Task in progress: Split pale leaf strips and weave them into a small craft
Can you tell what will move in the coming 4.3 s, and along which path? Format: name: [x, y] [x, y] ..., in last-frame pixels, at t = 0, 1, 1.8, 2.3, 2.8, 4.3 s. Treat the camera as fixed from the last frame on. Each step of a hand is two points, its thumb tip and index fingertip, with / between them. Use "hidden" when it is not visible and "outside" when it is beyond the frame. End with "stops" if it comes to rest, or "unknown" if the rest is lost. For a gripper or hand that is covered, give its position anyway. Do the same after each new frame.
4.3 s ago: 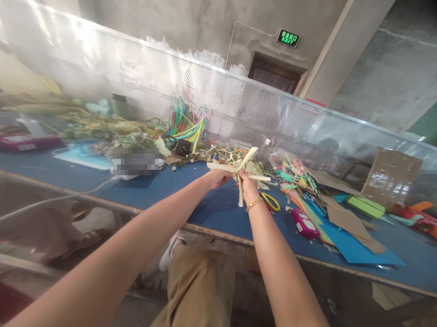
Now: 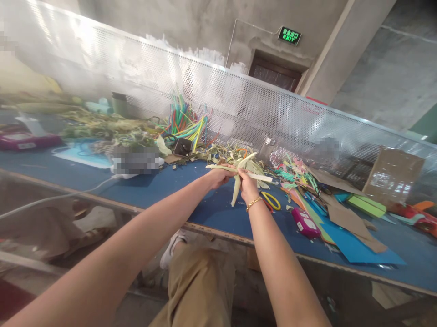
left hand: [238, 175]/[234, 170] [227, 162]/[227, 164] [223, 156]/[223, 161] [216, 157]/[221, 160] [229, 169]/[229, 166] [239, 172]/[238, 176]
right hand: [238, 169]/[241, 171] [239, 169]/[241, 173] [244, 169]/[247, 173] [244, 170]/[247, 173] [250, 170]/[251, 174] [237, 172]/[236, 171]

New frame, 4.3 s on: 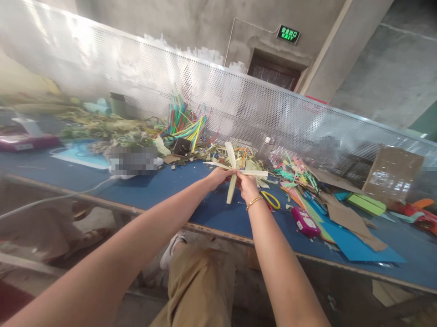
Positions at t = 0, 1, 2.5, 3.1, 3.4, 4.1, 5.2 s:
bunch of pale leaf strips: [235, 171] [233, 169] [229, 166] [223, 166] [221, 164] [232, 171] [241, 174]
left hand: [238, 171]/[237, 176] [235, 170]/[230, 172] [229, 163]/[228, 167] [222, 156]/[223, 164] [221, 159]/[221, 164] [238, 170]/[233, 179] [242, 175]/[236, 180]
right hand: [236, 171]/[236, 171] [239, 171]/[239, 172] [247, 171]/[247, 172] [253, 172]/[253, 173] [259, 169]/[259, 170] [238, 167]/[238, 172] [253, 167]/[251, 172]

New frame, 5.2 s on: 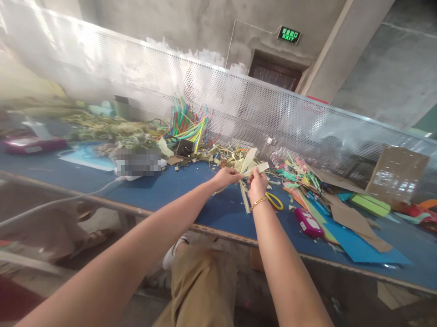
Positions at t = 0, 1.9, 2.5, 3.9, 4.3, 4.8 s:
bunch of pale leaf strips: [243, 174] [236, 166] [235, 166] [227, 163] [221, 160] [221, 159]
left hand: [245, 176]/[238, 181] [234, 158]/[236, 168] [238, 169]/[234, 170] [230, 160]/[225, 166] [221, 155]/[217, 162] [220, 155]/[218, 162]
right hand: [256, 167]/[253, 173] [236, 170]/[236, 172] [240, 172]/[238, 173] [238, 170]/[235, 175] [242, 168]/[239, 177] [251, 166]/[244, 174]

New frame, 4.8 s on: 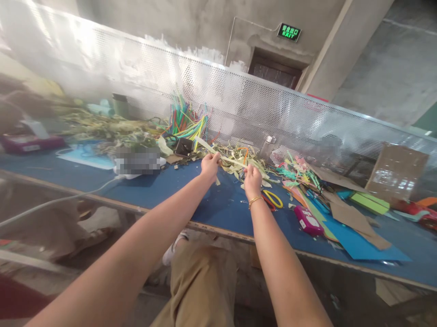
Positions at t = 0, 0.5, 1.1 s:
bunch of pale leaf strips: [221, 157] [224, 158] [237, 167]
left hand: [220, 153]/[218, 160] [226, 155]/[224, 160] [239, 169]/[236, 168]
right hand: [251, 164]/[244, 173] [263, 165]/[257, 171] [238, 168]/[238, 171]

